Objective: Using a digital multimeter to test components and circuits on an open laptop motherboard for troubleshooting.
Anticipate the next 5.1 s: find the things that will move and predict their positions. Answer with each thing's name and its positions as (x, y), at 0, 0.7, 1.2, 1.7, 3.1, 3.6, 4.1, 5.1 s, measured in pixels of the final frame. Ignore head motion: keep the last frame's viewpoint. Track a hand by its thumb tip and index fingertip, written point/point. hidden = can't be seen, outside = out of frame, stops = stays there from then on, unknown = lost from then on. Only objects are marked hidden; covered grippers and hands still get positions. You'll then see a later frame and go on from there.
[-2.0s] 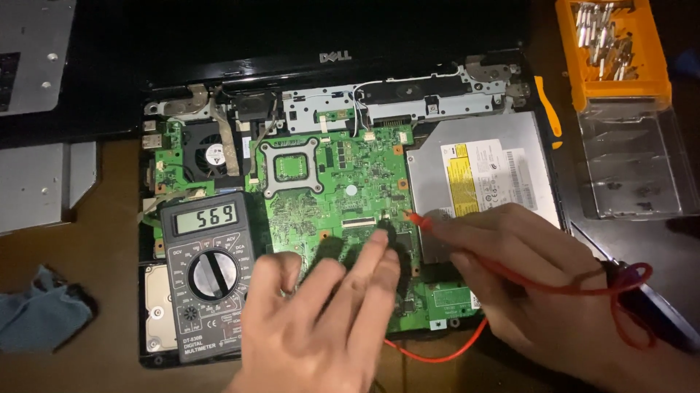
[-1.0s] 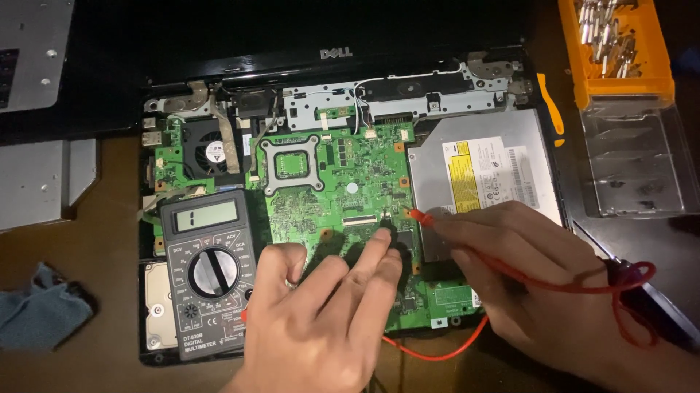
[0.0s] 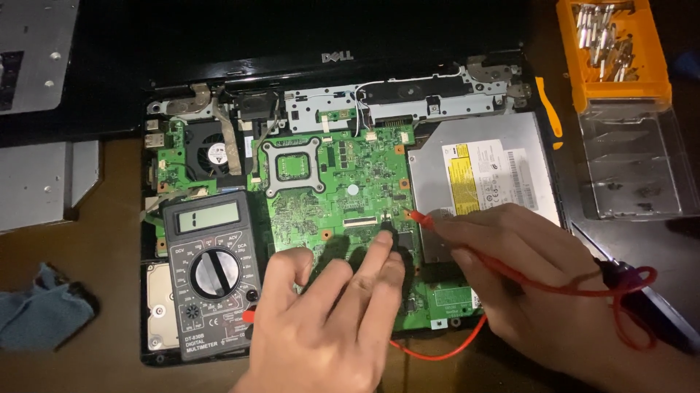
black test probe: (386, 226) (387, 226) (394, 225) (399, 218) stops
left hand: (385, 240)/(382, 263) (387, 238)/(378, 265) (399, 244)/(384, 279) (411, 244)/(389, 267) (413, 248)/(402, 260) (414, 240)/(402, 263) (412, 228)/(398, 269) (410, 231)/(398, 270)
right hand: (461, 246)/(432, 225) (460, 245)/(430, 220) (465, 239)/(433, 215) (455, 246)/(436, 224) (448, 250)/(436, 232) stops

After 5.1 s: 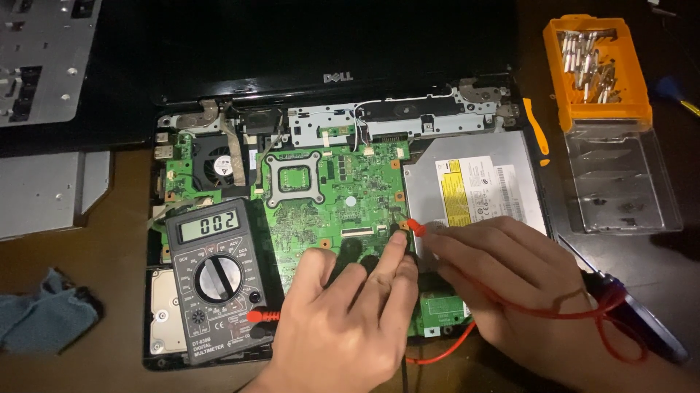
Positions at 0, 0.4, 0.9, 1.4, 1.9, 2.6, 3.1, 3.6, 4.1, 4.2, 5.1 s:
red test probe: (451, 261) (451, 261) (451, 259) (452, 260) (453, 260) (455, 257) (454, 259) (461, 249) stops
left hand: (403, 240)/(392, 276) (405, 240)/(392, 270) (395, 253)/(393, 256) (400, 241)/(392, 254) (404, 251)/(392, 259) (395, 228)/(386, 255) (400, 231)/(388, 268) (411, 265)/(404, 265) (418, 280)/(410, 269) (420, 277)/(408, 270) (411, 274)/(412, 262)
right hand: (439, 260)/(429, 244) (441, 259)/(429, 242) (451, 260)/(426, 231) (448, 260)/(427, 236) (449, 258)/(426, 234) (457, 260)/(428, 232) (447, 262)/(425, 233) (458, 252)/(429, 223) (460, 254)/(431, 223) (460, 252)/(435, 224) (456, 256)/(428, 227)

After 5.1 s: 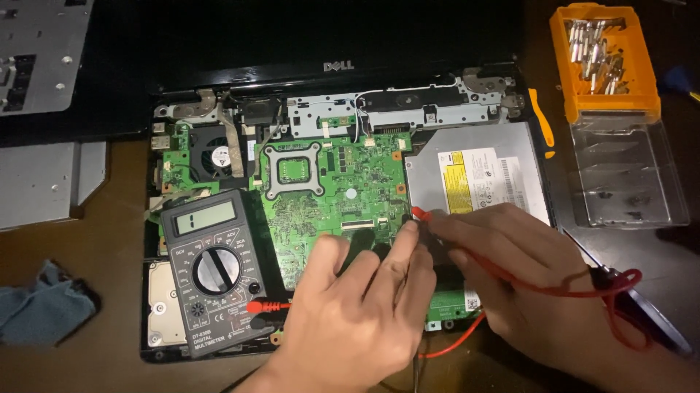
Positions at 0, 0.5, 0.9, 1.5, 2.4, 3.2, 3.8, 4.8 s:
red test probe: (460, 243) (458, 246) (445, 252) (432, 245) stops
black test probe: (407, 219) (406, 219) (391, 220) (379, 218) stops
left hand: (413, 268)/(414, 256) (412, 267)/(413, 255) (407, 247)/(395, 254) (386, 231)/(380, 258) (391, 250)/(385, 257) (393, 258)/(385, 259) (401, 269)/(390, 264) (396, 272)/(386, 265)
right hand: (460, 250)/(431, 220) (459, 247)/(434, 226) (445, 259)/(421, 224) (432, 253)/(404, 220) (432, 250)/(408, 220) (430, 249)/(409, 219) (431, 248)/(410, 219) (437, 249)/(409, 220)

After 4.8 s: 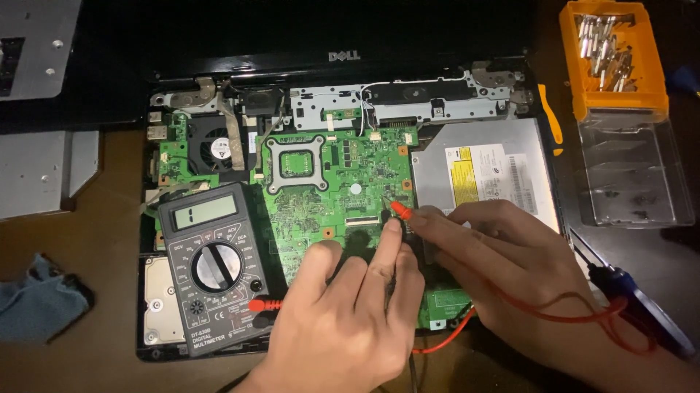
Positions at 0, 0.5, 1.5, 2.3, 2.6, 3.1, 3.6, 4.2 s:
left hand: (406, 270)/(394, 263) (391, 250)/(386, 253) (399, 245)/(392, 252) (400, 226)/(389, 261) (401, 244)/(393, 256) (395, 238)/(391, 255) stops

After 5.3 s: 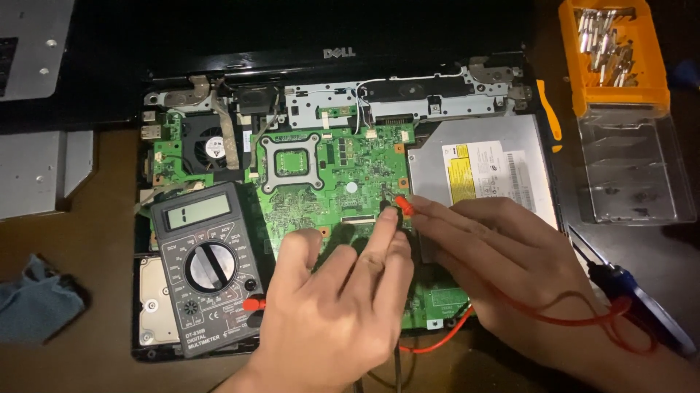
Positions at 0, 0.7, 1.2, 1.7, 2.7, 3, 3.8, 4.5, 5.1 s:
black digital multimeter: (209, 269) (209, 269) (209, 269) (209, 269) (209, 269) (209, 269) (209, 269) (209, 269) (181, 283)
red test probe: (443, 240) (442, 242) (442, 242) (443, 242) (444, 240) (452, 229) (458, 193) (417, 238) (127, 184)
black test probe: (386, 206) (387, 206) (386, 207) (387, 207) (385, 204) (386, 204) (339, 225) (12, 10) outside
left hand: (399, 240)/(387, 249) (388, 244)/(386, 251) (387, 243)/(389, 254) (390, 242)/(386, 255) (388, 240)/(384, 249) (380, 223)/(385, 233) (361, 223)/(371, 217) outside/(105, 12) outside
right hand: (441, 243)/(414, 212) (432, 248)/(412, 212) (429, 249)/(410, 212) (433, 249)/(413, 213) (435, 246)/(418, 208) (451, 244)/(424, 207) (461, 195)/(420, 188) (442, 286)/(393, 302) (205, 392)/(167, 272)

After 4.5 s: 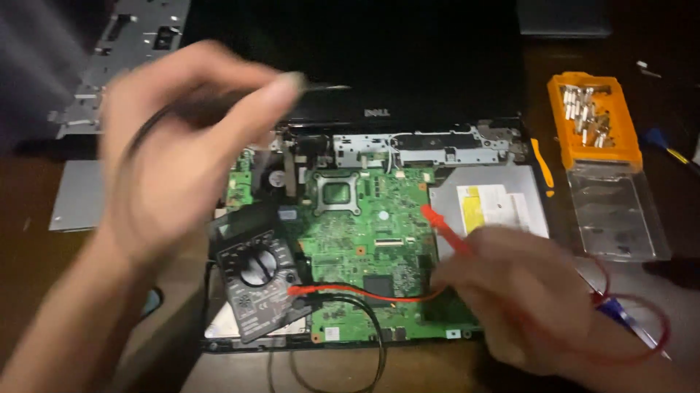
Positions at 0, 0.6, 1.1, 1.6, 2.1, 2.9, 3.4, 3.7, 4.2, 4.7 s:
black digital multimeter: (256, 271) (258, 278) (418, 323) (412, 315) stops
red test probe: (453, 239) (245, 197) (441, 231) (521, 195) (487, 187) (477, 197) (474, 189) (470, 192) stops
black test probe: (246, 97) (30, 330) (307, 220) (360, 210) (356, 209) (361, 206) (362, 204) (363, 207) (367, 209) (359, 205)
left hand: (297, 85)/(285, 98) (12, 343)/(29, 357) (336, 219)/(336, 218) (379, 221)/(378, 213) (381, 215)/(377, 206) (385, 209)/(381, 207) (387, 209)/(383, 207) (387, 211)/(387, 205) (390, 217)/(389, 208) (380, 209)/(382, 205)
right hand: (470, 271)/(436, 282) (279, 362)/(262, 263) (470, 278)/(417, 277) (619, 183)/(492, 167) (494, 179)/(457, 171) (454, 193)/(459, 222) (449, 186)/(464, 203) (450, 188)/(463, 206) (452, 187)/(466, 200) (447, 192)/(457, 199)

